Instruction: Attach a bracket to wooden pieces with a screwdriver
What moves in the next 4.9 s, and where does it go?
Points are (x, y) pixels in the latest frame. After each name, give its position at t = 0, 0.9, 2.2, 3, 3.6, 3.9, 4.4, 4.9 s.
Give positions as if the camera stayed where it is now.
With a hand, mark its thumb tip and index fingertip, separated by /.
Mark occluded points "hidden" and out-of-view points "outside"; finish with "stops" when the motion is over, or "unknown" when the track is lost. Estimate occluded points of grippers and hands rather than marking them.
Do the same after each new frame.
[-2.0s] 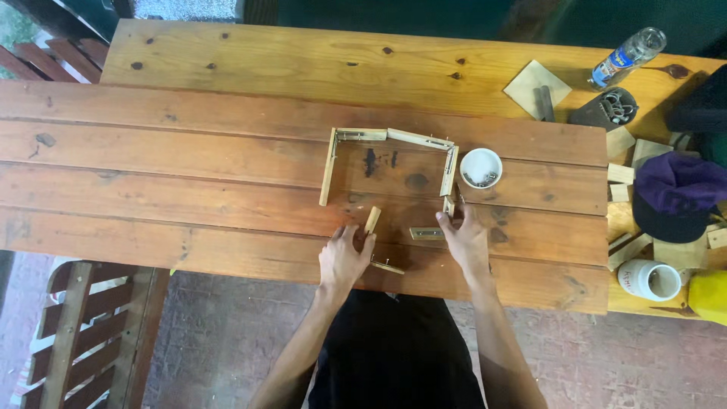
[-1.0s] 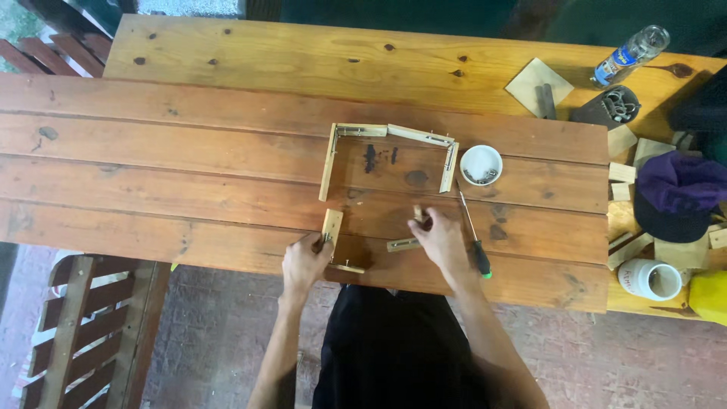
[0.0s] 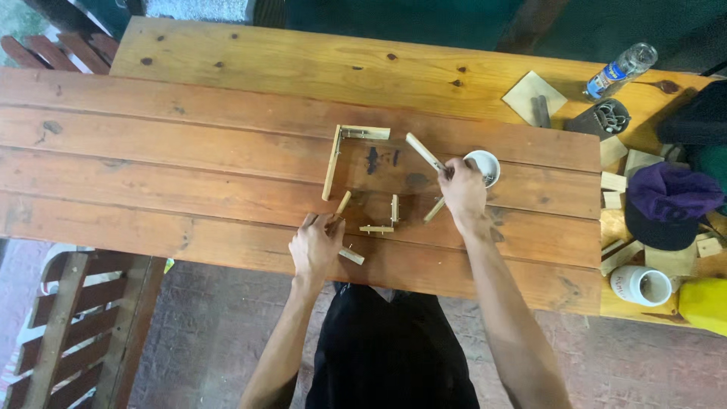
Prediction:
large L-shaped wooden corner with metal bracket: (440, 169) (438, 233) stops
small L-shaped wooden corner with metal bracket: (391, 224) (388, 214) (372, 226) (370, 227) (376, 229) (359, 213) (357, 215) (358, 226)
left hand: (343, 225)/(334, 219) (387, 228)/(383, 199) (365, 214)/(363, 199) (362, 218)/(356, 200) (368, 223)/(369, 198) (381, 237)/(382, 236) (385, 238)/(382, 237) (338, 229)/(325, 227)
right hand: (441, 171)/(447, 168) (436, 229)/(446, 226) (441, 220)/(449, 217) (428, 239)/(437, 211) (427, 241)/(427, 224) (427, 240)/(427, 225) (423, 242)/(426, 226) (443, 227)/(446, 212)

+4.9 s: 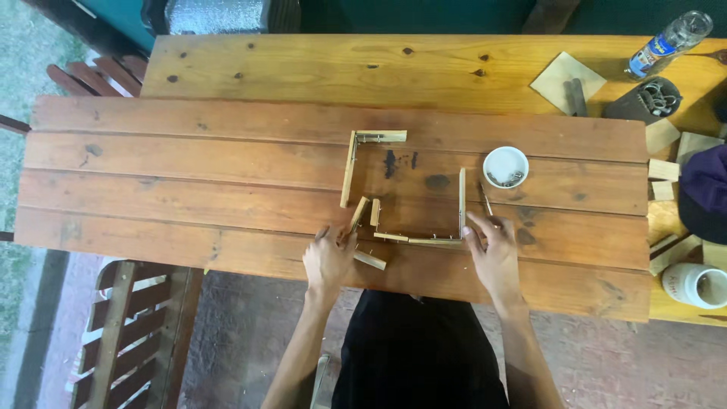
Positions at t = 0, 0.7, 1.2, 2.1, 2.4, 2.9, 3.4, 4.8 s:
large L-shaped wooden corner with metal bracket: (357, 141) (357, 141) (357, 141) (363, 140) (355, 144) (408, 109) (464, 132) (451, 148)
medium L-shaped wooden corner with metal bracket: (351, 231) (410, 166) (404, 154) (394, 158) (394, 158) (394, 158) (394, 158) (388, 157)
left hand: (357, 234)/(344, 232) (410, 159)/(408, 158) (399, 150)/(395, 154) (386, 141)/(380, 138) (358, 151)/(351, 140) (398, 118)/(406, 111) (412, 117)/(405, 118) (396, 166)/(380, 136)
right hand: (466, 229)/(469, 213) (463, 223)/(473, 208) (468, 227)/(476, 215) (467, 225)/(476, 212) (466, 213)/(476, 200) (442, 146)/(461, 110) (466, 151)/(475, 129) (446, 165)/(464, 137)

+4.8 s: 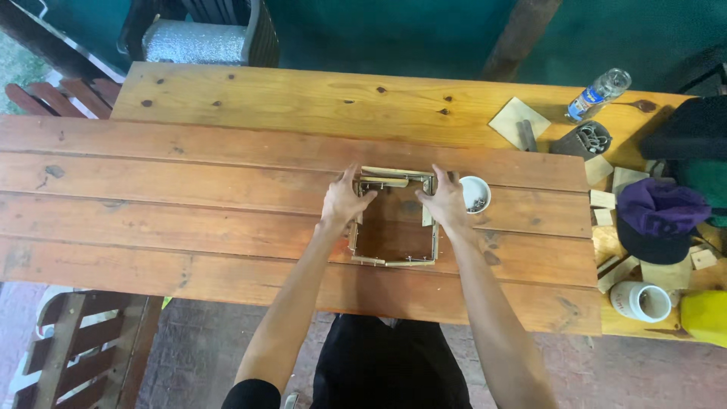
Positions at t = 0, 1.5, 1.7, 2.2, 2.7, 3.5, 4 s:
left hand: (373, 193)/(357, 165) (356, 190)/(359, 172) (357, 190)/(360, 174) (356, 191)/(360, 172) (359, 209)/(332, 190) (354, 232)/(343, 226) (362, 233)/(342, 224)
right hand: (418, 193)/(434, 167) (418, 183)/(415, 170) (415, 180)/(412, 171) (414, 181)/(412, 173) (433, 199)/(444, 188) (423, 240)/(438, 234) (415, 236)/(438, 232)

